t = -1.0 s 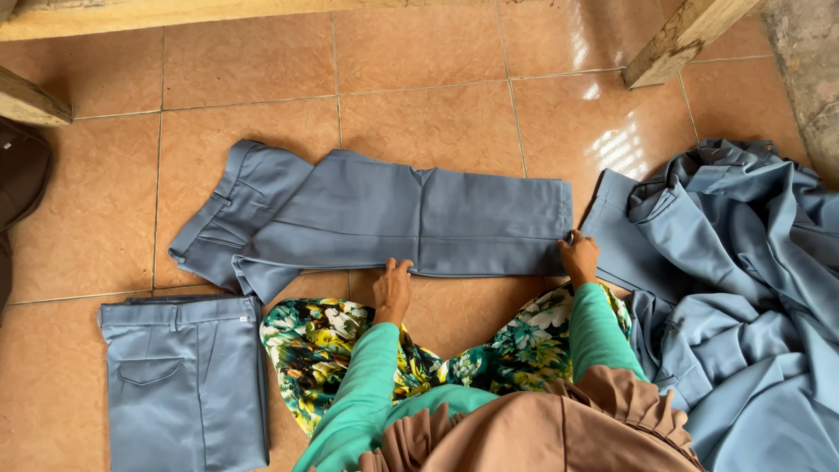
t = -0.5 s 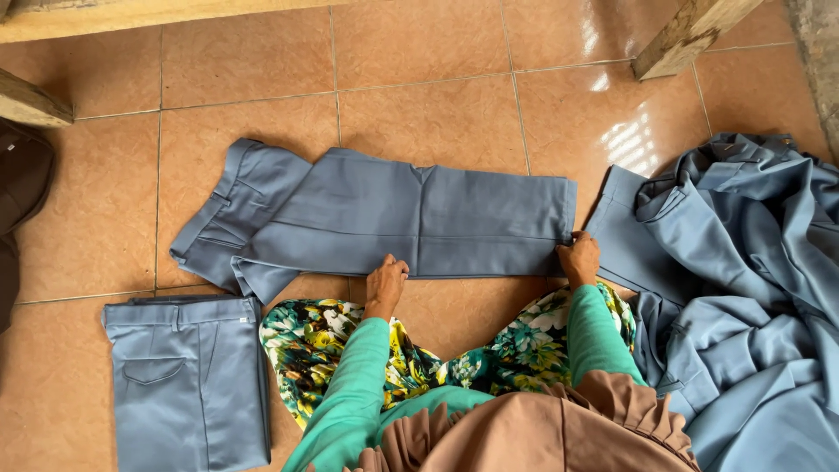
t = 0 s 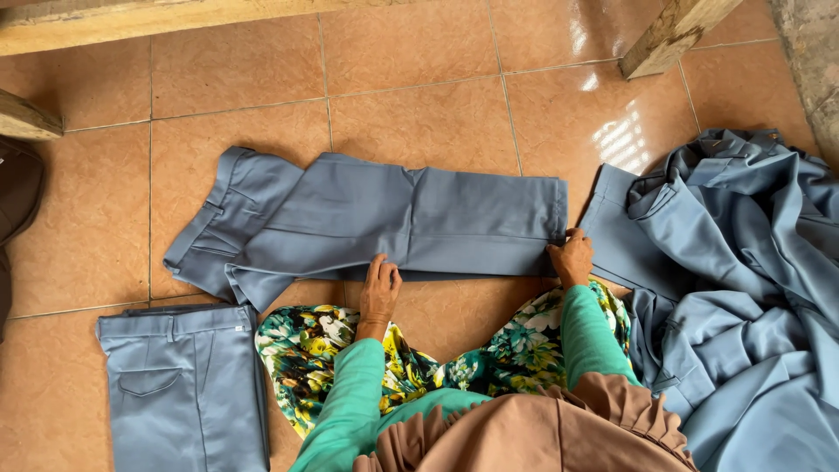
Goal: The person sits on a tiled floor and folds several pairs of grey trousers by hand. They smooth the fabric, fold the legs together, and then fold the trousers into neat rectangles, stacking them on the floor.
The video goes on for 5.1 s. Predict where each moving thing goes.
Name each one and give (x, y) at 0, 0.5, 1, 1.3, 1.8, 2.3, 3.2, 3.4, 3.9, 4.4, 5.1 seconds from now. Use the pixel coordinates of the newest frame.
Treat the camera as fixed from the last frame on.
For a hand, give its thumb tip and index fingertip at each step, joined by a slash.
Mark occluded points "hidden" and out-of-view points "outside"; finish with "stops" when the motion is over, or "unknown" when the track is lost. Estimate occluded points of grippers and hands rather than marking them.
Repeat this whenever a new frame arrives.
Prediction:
grey-blue trousers: (367, 219) (364, 222) (360, 228) (366, 227) (421, 249) (373, 238) (391, 237) (436, 236) (436, 242) stops
left hand: (394, 269)/(392, 269) (394, 282)/(390, 282) (393, 292)/(389, 270) (400, 297)/(396, 261) (513, 314)/(521, 287) (387, 252)/(403, 256) (403, 280)/(401, 261) (448, 288)/(448, 262) (424, 268)/(429, 248) (372, 269)/(369, 264) (389, 285)/(376, 283)
right hand: (548, 246)/(569, 235) (549, 242)/(560, 224) (541, 243)/(558, 236) (555, 234)/(559, 222) (619, 233)/(624, 196) (428, 250)/(437, 221) (539, 250)/(549, 228) (552, 240)/(569, 207) (436, 241)/(447, 208) (480, 285)/(482, 261) (474, 323)/(480, 270)

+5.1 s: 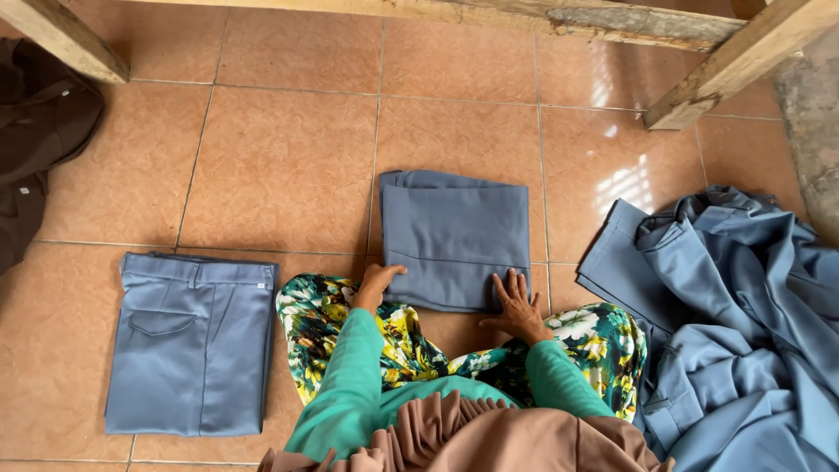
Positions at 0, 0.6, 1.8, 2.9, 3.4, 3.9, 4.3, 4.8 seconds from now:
grey-blue trousers: (455, 243) (405, 247) (448, 238) (408, 230) (160, 318) (189, 349) (190, 349) (163, 354)
left hand: (407, 273)/(393, 272) (412, 233)/(400, 222) (429, 290)/(408, 297) (351, 255)/(342, 254) (138, 389)/(124, 391) (189, 423)/(174, 429) (193, 424)/(168, 438) (220, 331)/(182, 323)
right hand: (481, 324)/(494, 275) (460, 295)/(459, 299) (477, 302)/(479, 307) (465, 189)/(478, 179) (232, 231)/(246, 212) (262, 288)/(278, 265) (273, 294)/(284, 279) (250, 295)/(237, 266)

